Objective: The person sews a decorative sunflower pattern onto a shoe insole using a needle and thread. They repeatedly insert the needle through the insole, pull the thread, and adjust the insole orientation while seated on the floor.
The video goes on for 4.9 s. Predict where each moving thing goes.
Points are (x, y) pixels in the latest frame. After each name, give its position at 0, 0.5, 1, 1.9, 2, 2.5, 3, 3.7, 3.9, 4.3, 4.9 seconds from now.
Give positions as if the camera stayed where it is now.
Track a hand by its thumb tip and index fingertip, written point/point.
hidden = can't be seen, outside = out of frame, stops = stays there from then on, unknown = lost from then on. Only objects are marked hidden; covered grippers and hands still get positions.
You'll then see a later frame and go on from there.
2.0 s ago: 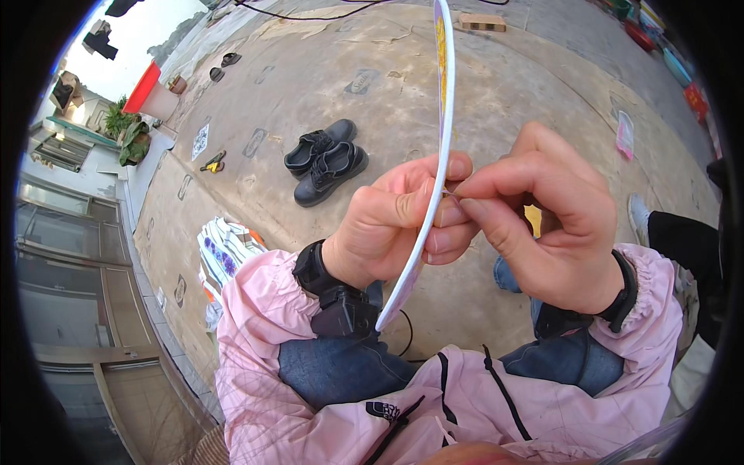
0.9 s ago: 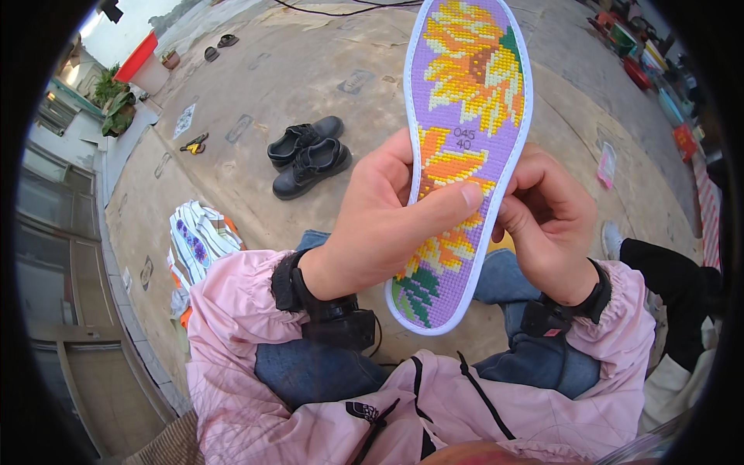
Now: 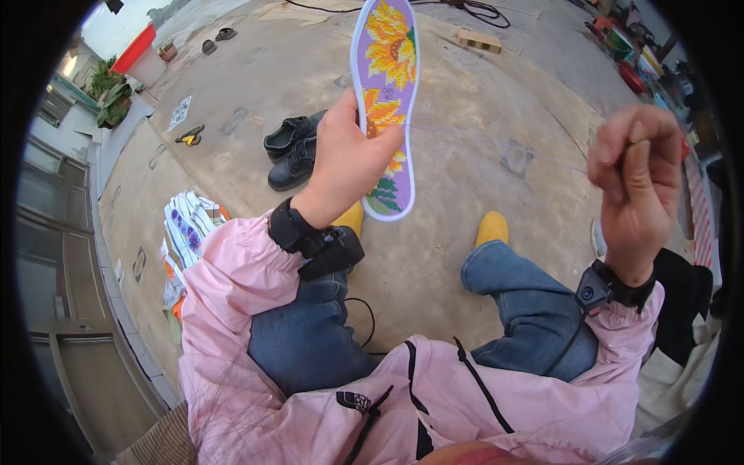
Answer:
purple sunflower insole: (387, 105) (199, 190) (361, 435) (325, 359) (328, 361) (337, 367) (421, 361) (336, 388) (296, 411) (259, 373) (399, 318)
needle with purple thread: (581, 170) (537, 337) (450, 463) (378, 381) (378, 383) (384, 384) (398, 392) (417, 402) (425, 406) (535, 333) hidden
left hand: (399, 128)/(389, 100) (231, 223)/(216, 181) (395, 458)/(372, 427) (354, 393)/(324, 354) (356, 392)/(324, 354) (366, 398)/(334, 365) (379, 379)/(372, 379) (361, 422)/(353, 403) (319, 442)/(327, 415) (271, 389)/(277, 367) (411, 349)/(410, 319)

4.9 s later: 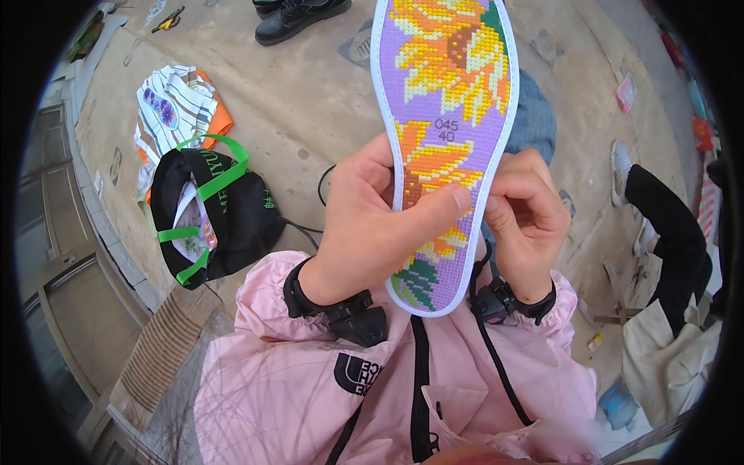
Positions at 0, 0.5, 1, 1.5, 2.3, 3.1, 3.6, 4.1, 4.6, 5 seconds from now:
purple sunflower insole: (445, 142) (463, 145) (452, 154) (456, 165) (455, 167) (450, 168) (408, 140) (294, 122) (373, 154) (381, 158)
needle with purple thread: hidden hidden hidden hidden hidden hidden (467, 198) (581, 198) (440, 190) (442, 185)
left hand: (464, 195)/(459, 148) (478, 191)/(472, 148) (468, 202)/(467, 154) (462, 216)/(467, 163) (466, 216)/(464, 165) (462, 210)/(462, 162) (436, 173)/(425, 137) (319, 133)/(302, 116) (417, 190)/(390, 150) (422, 195)/(398, 160)
right hand: (474, 195)/(482, 190) (484, 188)/(491, 190) (476, 197)/(485, 198) (471, 205)/(477, 204) (469, 212)/(472, 203) (470, 207)/(492, 185) (470, 193)/(479, 198) (661, 217)/(660, 215) (451, 205)/(453, 196) (453, 205)/(456, 196)

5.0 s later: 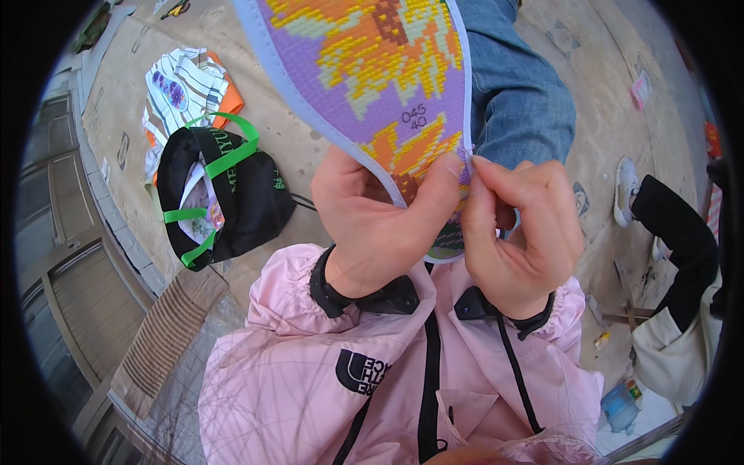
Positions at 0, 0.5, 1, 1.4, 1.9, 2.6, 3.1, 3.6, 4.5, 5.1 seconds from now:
purple sunflower insole: (407, 122) (420, 123) (524, 133) (464, 104) (378, 104) (441, 130) (449, 141) (454, 146) (454, 150) (455, 153)
needle with purple thread: (470, 156) (474, 155) (518, 156) (543, 158) (566, 160) hidden hidden hidden hidden hidden
left hand: (450, 163)/(425, 125) (455, 164)/(434, 129) (450, 162)/(458, 141) (455, 167)/(452, 128) (407, 135)/(403, 99) (464, 179)/(461, 131) (462, 188)/(468, 143) (463, 188)/(472, 145) (458, 196)/(475, 149) (456, 197)/(476, 147)
right hand: (480, 178)/(485, 166) (485, 179)/(488, 168) (482, 156)/(482, 148) (492, 139)/(476, 140) (635, 145)/(632, 146) (481, 177)/(484, 165) (481, 182)/(489, 179) (480, 186)/(486, 182) (475, 194)/(481, 185) (475, 196)/(479, 186)

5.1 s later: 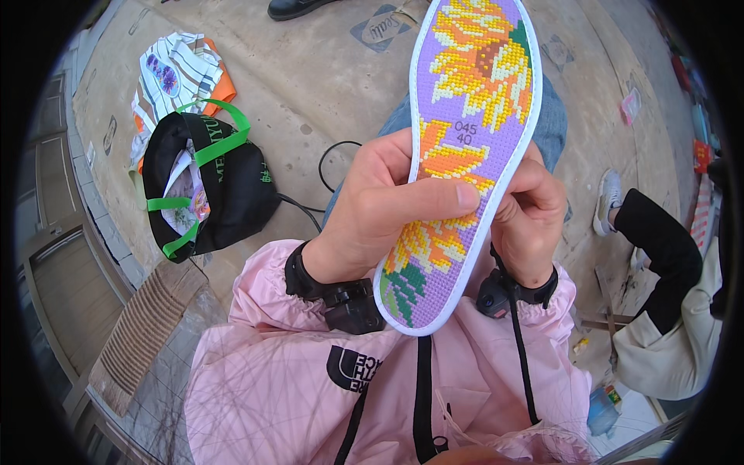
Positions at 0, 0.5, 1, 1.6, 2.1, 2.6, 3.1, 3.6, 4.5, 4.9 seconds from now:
purple sunflower insole: (462, 151) (440, 132) (365, 91) (351, 198) (396, 262) (411, 314) (353, 216) (382, 240) (426, 283) (420, 289)
needle with purple thread: hidden hidden (540, 188) (544, 193) (438, 173) (471, 161) (536, 190) (493, 204) (462, 174) (480, 166)
left hand: (462, 192)/(480, 147) (459, 171)/(453, 133) (392, 112)/(380, 89) (379, 132)/(359, 104) (426, 193)/(423, 176) (439, 257)/(438, 234) (340, 151)/(305, 124) (399, 186)/(391, 186) (440, 246)/(436, 224) (432, 243)/(425, 225)
right hand: (475, 194)/(480, 185) (478, 166)/(486, 154) (620, 221)/(629, 212) (597, 177)/(598, 173) (441, 163)/(441, 158) (479, 127)/(475, 136) (610, 181)/(606, 187) (517, 184)/(515, 182) (465, 142)/(460, 151) (505, 128)/(497, 144)

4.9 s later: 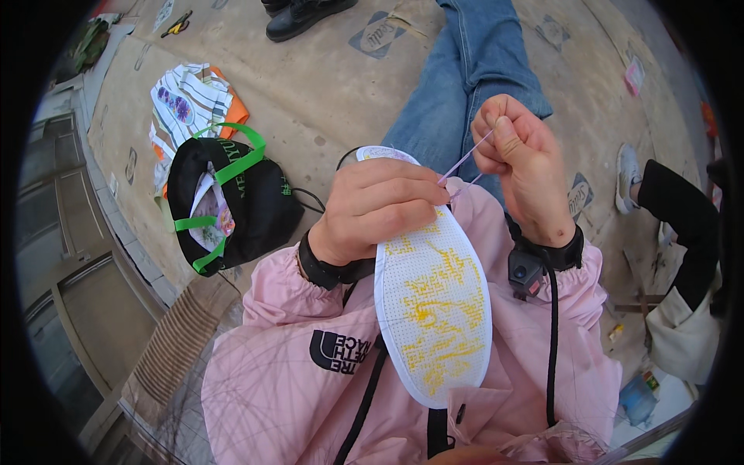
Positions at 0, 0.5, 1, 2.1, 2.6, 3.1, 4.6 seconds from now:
purple sunflower insole: (428, 273) (420, 267) (427, 261) (415, 252) (439, 217) (435, 216) (282, 109)
needle with purple thread: (474, 149) (445, 156) (456, 148) (457, 161) (443, 165) (440, 161) (573, 175)
left hand: (436, 229)/(425, 211) (426, 215)/(417, 196) (435, 220)/(426, 201) (410, 197)/(395, 174) (418, 172)/(427, 158) (422, 166)/(420, 165) (307, 117)/(296, 110)
right hand: (491, 108)/(487, 125) (472, 154)/(472, 153) (474, 139)/(479, 139) (482, 153)/(492, 151) (452, 166)/(461, 163) (453, 171)/(462, 171) (671, 207)/(661, 209)

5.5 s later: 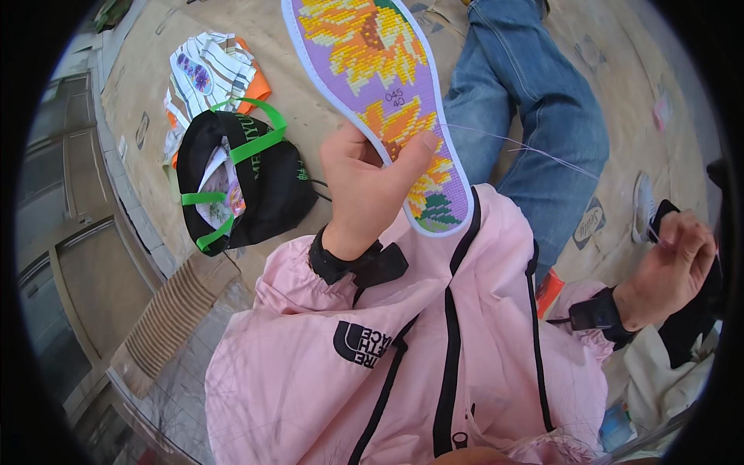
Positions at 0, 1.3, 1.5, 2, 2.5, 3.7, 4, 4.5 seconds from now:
purple sunflower insole: (393, 110) (503, 133) (475, 125) (489, 138) (364, 95) (473, 147) (472, 148) (476, 153)
needle with purple thread: (604, 184) (497, 161) (493, 160) (554, 163) (585, 166) hidden hidden hidden
left hand: (430, 138)/(418, 112) (479, 171)/(479, 158) (475, 170)/(472, 147) (489, 185)/(493, 145) (410, 124)/(414, 105) (485, 177)/(496, 165) (485, 180)/(495, 162) (488, 183)/(499, 166)
right hand: (691, 235)/(687, 226) (509, 179)/(513, 170) (499, 180)/(509, 172) (513, 154)/(497, 158) (669, 183)/(663, 188) (503, 183)/(506, 178) (500, 187)/(504, 181) (499, 191)/(505, 190)

